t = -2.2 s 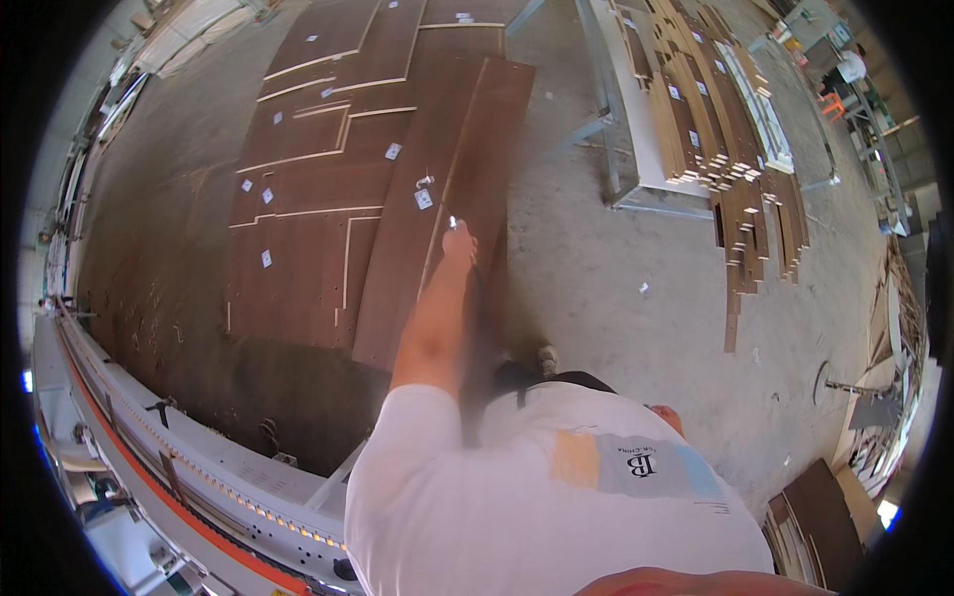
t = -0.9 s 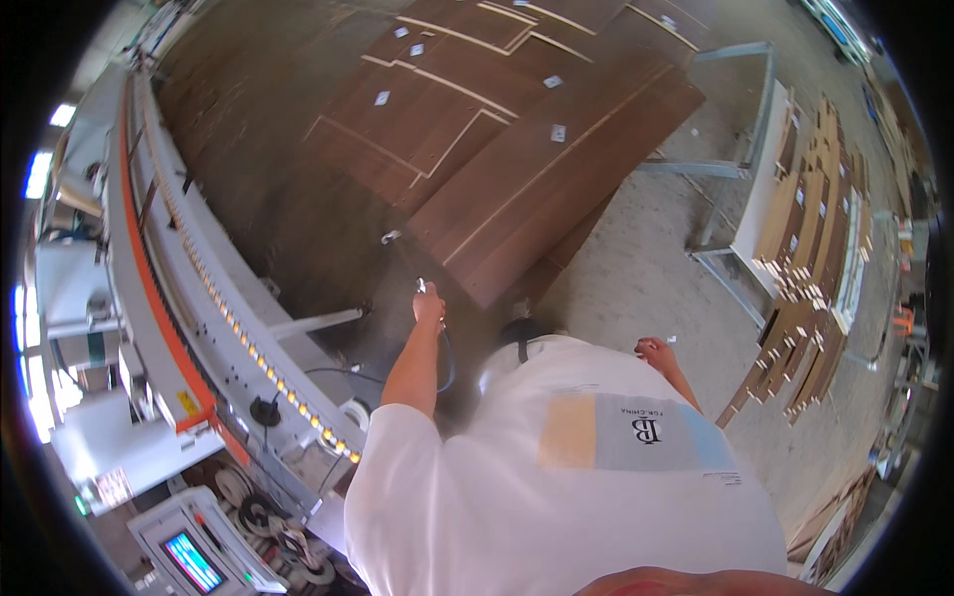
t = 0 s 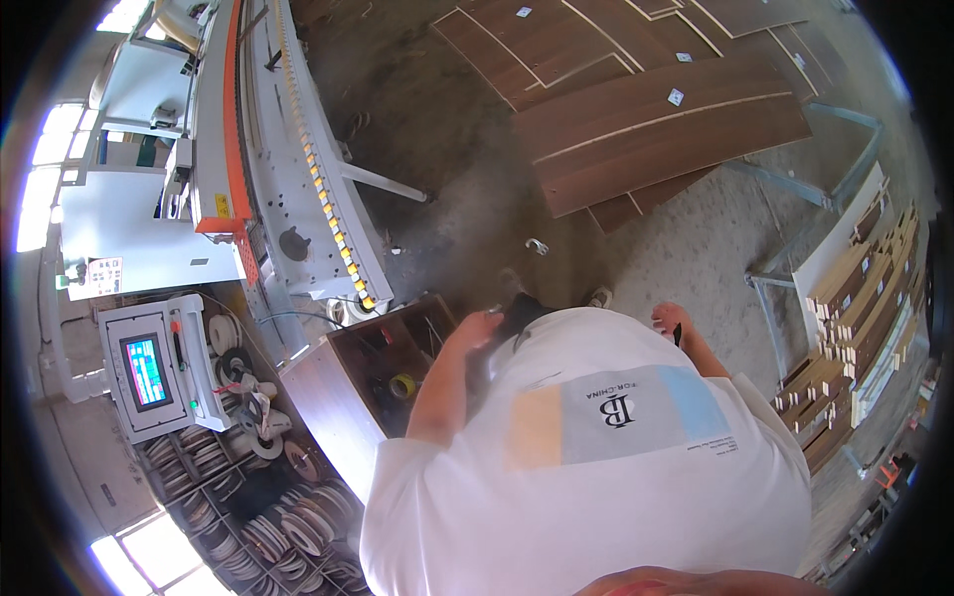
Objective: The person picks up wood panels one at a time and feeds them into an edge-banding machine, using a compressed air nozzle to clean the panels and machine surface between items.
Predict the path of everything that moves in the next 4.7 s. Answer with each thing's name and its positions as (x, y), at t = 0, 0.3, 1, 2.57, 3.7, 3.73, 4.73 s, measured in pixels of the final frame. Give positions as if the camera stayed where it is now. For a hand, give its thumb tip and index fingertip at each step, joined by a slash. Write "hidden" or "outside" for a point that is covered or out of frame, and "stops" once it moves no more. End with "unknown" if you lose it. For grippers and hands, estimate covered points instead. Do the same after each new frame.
compressed air nozzle: (499, 304) (478, 303) (469, 287) (258, 401) (233, 377) (226, 374) hidden
long grooved brown panel: (668, 127) (668, 127) (659, 139) (671, 110) (659, 104) (655, 114) (606, 113)
left hand: (500, 318)/(494, 330) (483, 322)/(479, 326) (479, 307)/(472, 316) (275, 417)/(272, 419) (230, 371)/(231, 374) (233, 365)/(233, 367) (455, 162)/(465, 171)
right hand: (656, 320)/(653, 319) (632, 280)/(634, 280) (608, 209)/(590, 223) (631, 174)/(621, 177) (609, 180)/(599, 174) (610, 180)/(599, 178) (691, 169)/(670, 174)

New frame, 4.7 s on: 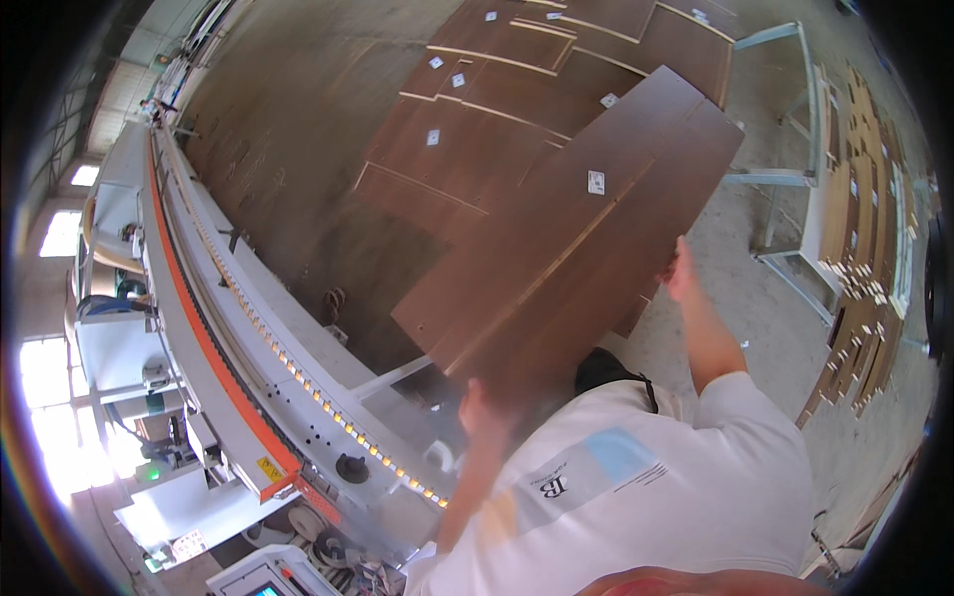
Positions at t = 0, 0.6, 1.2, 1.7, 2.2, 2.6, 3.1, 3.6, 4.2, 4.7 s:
long grooved brown panel: (581, 231) (512, 340) (442, 408) (450, 387) (435, 396) (428, 389) (390, 355) (334, 331) (309, 157) (309, 157)
left hand: (475, 376)/(487, 377) (429, 478)/(445, 487) (398, 524)/(394, 530) (398, 513)/(386, 515) (400, 507)/(388, 508) (392, 503)/(382, 503) (359, 473)/(350, 474) (368, 448)/(359, 444) (541, 400)/(542, 393) (551, 440)/(549, 433)
right hand: (680, 237)/(660, 247) (631, 262)/(613, 262) (538, 335)/(532, 344) (562, 275)/(570, 278) (543, 323)/(551, 321) (531, 316)/(541, 312) (485, 285)/(490, 279) (576, 373)/(583, 362) (656, 334)/(661, 337) (686, 228)/(687, 237)

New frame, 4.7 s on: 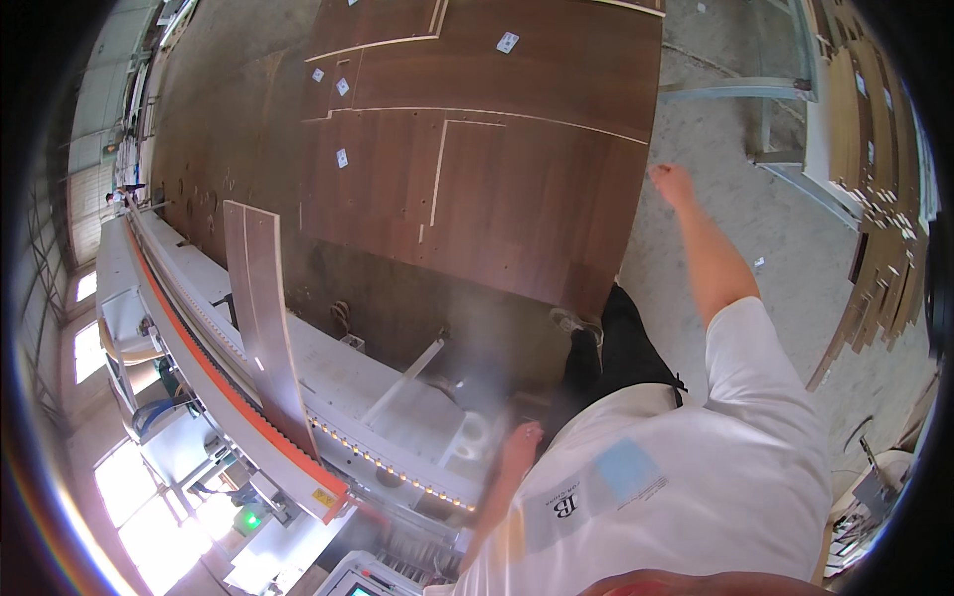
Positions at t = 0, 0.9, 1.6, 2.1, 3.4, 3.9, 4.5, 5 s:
wide plain brown panel: (508, 57) (507, 72) (515, 111) (565, 169) (465, 314) (429, 412) (411, 470) (394, 458)
left hand: (540, 434)/(539, 425) (548, 412)/(551, 407) (551, 410)/(554, 406) (546, 398)/(548, 394) (510, 364)/(507, 337) (471, 446)/(470, 429) (464, 501)/(463, 499) (445, 498)/(439, 493)
right hand: (650, 167)/(655, 176) (632, 173)/(648, 186) (640, 175)/(647, 187) (682, 256)/(681, 265) (715, 215)/(697, 214) (514, 270)/(534, 259) (463, 380)/(468, 354) (433, 375)/(433, 348)

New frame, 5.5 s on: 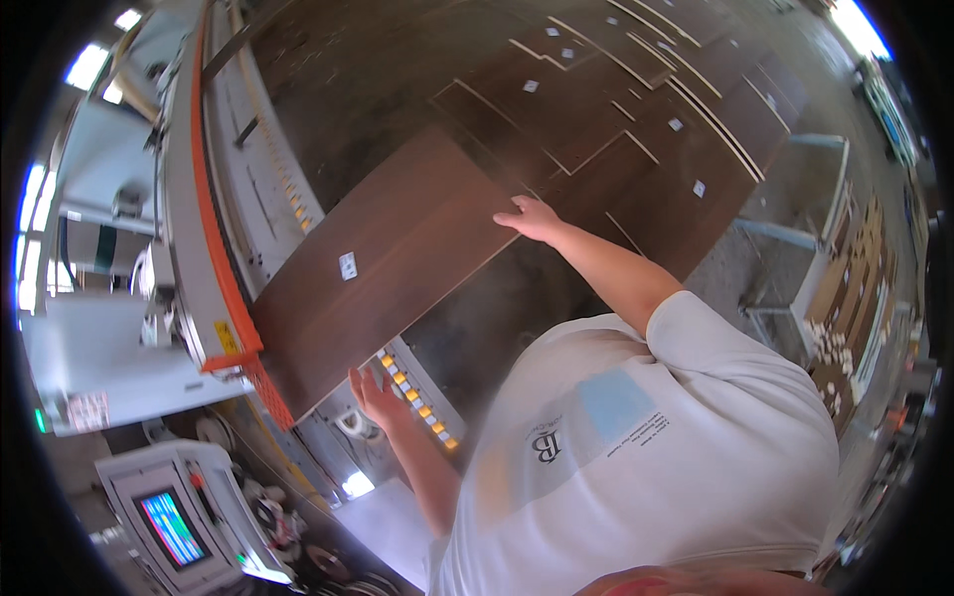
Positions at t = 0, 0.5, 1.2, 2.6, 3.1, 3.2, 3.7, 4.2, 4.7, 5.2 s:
wide plain brown panel: (373, 268) (282, 97) stops
small narrow brown panel: (671, 128) (671, 128) (671, 128) (623, 166) (572, 207) (559, 209) (467, 270) (370, 362) (348, 392) (330, 364)
left hand: (366, 375)/(355, 368) (492, 297)/(493, 291) (500, 318)/(503, 325) (534, 301)/(532, 299) (552, 248)/(547, 254) (540, 248)/(536, 254) (416, 324)/(421, 318) (364, 407)/(362, 402) (362, 405)/(356, 430) (337, 377)/(331, 402)
right hand: (502, 219)/(516, 203) (605, 225)/(602, 229) (657, 162)/(642, 182) (578, 214)/(577, 205) (611, 242)/(609, 238) (614, 235)/(614, 231) (535, 227)/(532, 225) (431, 321)/(428, 316) (495, 276)/(490, 267) (570, 257)/(573, 251)

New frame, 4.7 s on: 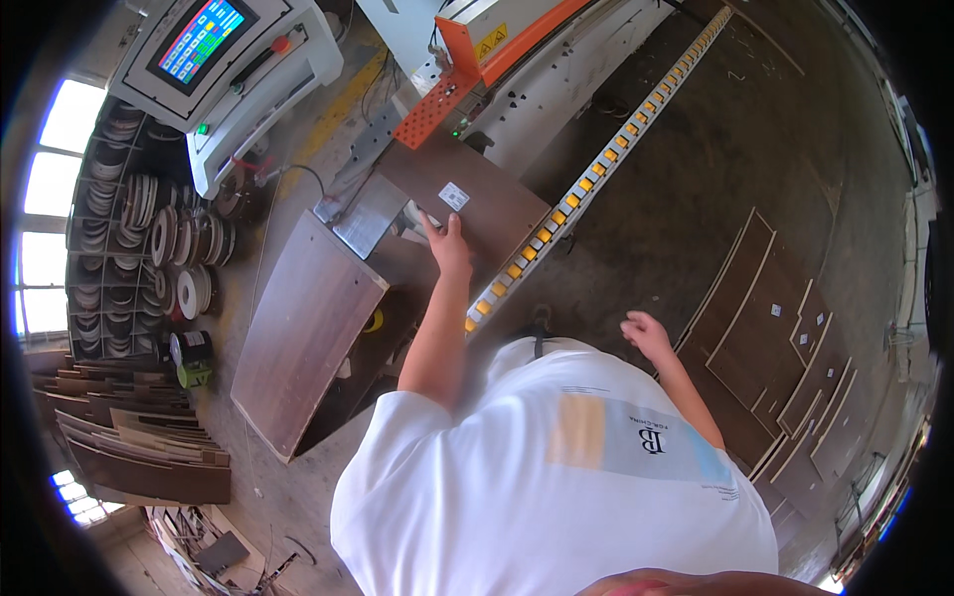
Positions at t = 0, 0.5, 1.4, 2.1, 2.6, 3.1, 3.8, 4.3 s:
small narrow brown panel: (464, 194) (487, 164) (544, 54) (544, 54) (544, 54) (544, 54) (544, 54) hidden
brown panel with drilled holes: (760, 331) (760, 331) (760, 331) (762, 308) (760, 305) (726, 296) (710, 303) (644, 304)
left hand: (458, 218)/(422, 213) (482, 182)/(445, 177) (622, 188)/(622, 172) (749, 250)/(755, 242) (763, 236)/(767, 229) (704, 214)/(694, 203) (681, 270)/(673, 269) (579, 322)/(575, 320)
right hand: (623, 327)/(626, 316) (643, 387)/(646, 385) (655, 414)/(648, 415) (690, 377)/(681, 385) (699, 368)/(682, 379) (647, 371)/(634, 379) (694, 408)/(674, 412) (704, 396)/(688, 396)

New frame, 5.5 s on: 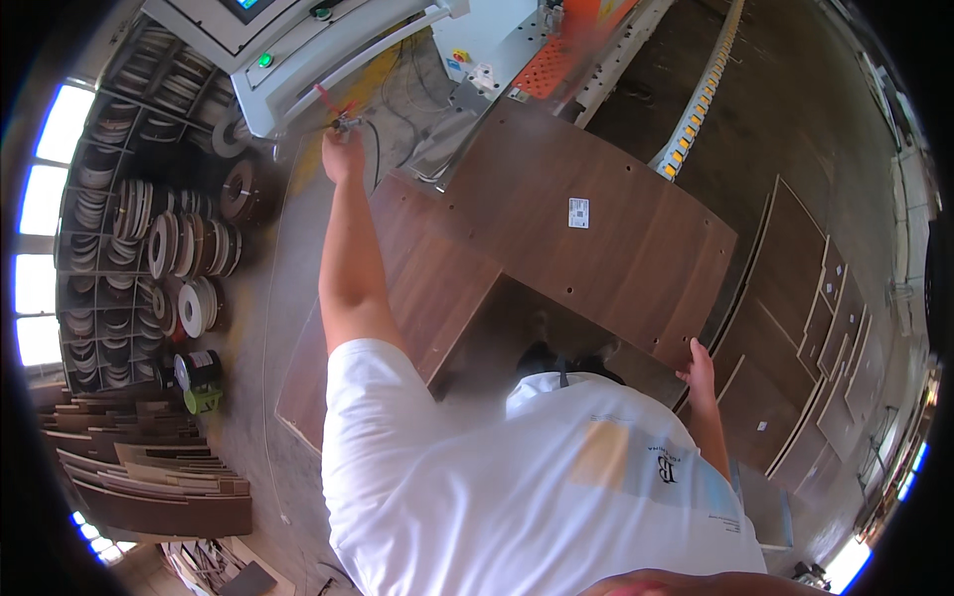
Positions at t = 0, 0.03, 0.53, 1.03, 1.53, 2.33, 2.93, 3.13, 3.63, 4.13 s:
compressed air nozzle: (341, 124) (342, 124) (277, 180) (422, 237) (471, 317) (433, 385) (388, 355) (416, 323) (500, 382) (473, 322)
left hand: (353, 127)/(339, 131) (353, 125)/(340, 131) (305, 174)/(295, 172) (435, 250)/(416, 251) (480, 334)/(467, 331) (441, 400)/(426, 394) (402, 365)/(394, 368) (432, 327)/(430, 339) (495, 395)/(488, 384) (485, 333)/(481, 335)
right hand: (696, 341)/(686, 342) (695, 343)/(686, 344) (693, 345)/(682, 346) (688, 336)/(674, 337) (690, 339)/(673, 341) (688, 329)/(675, 329) (689, 321)/(674, 325) (697, 322)/(683, 325) (686, 328)/(673, 333) (674, 318)/(659, 317)

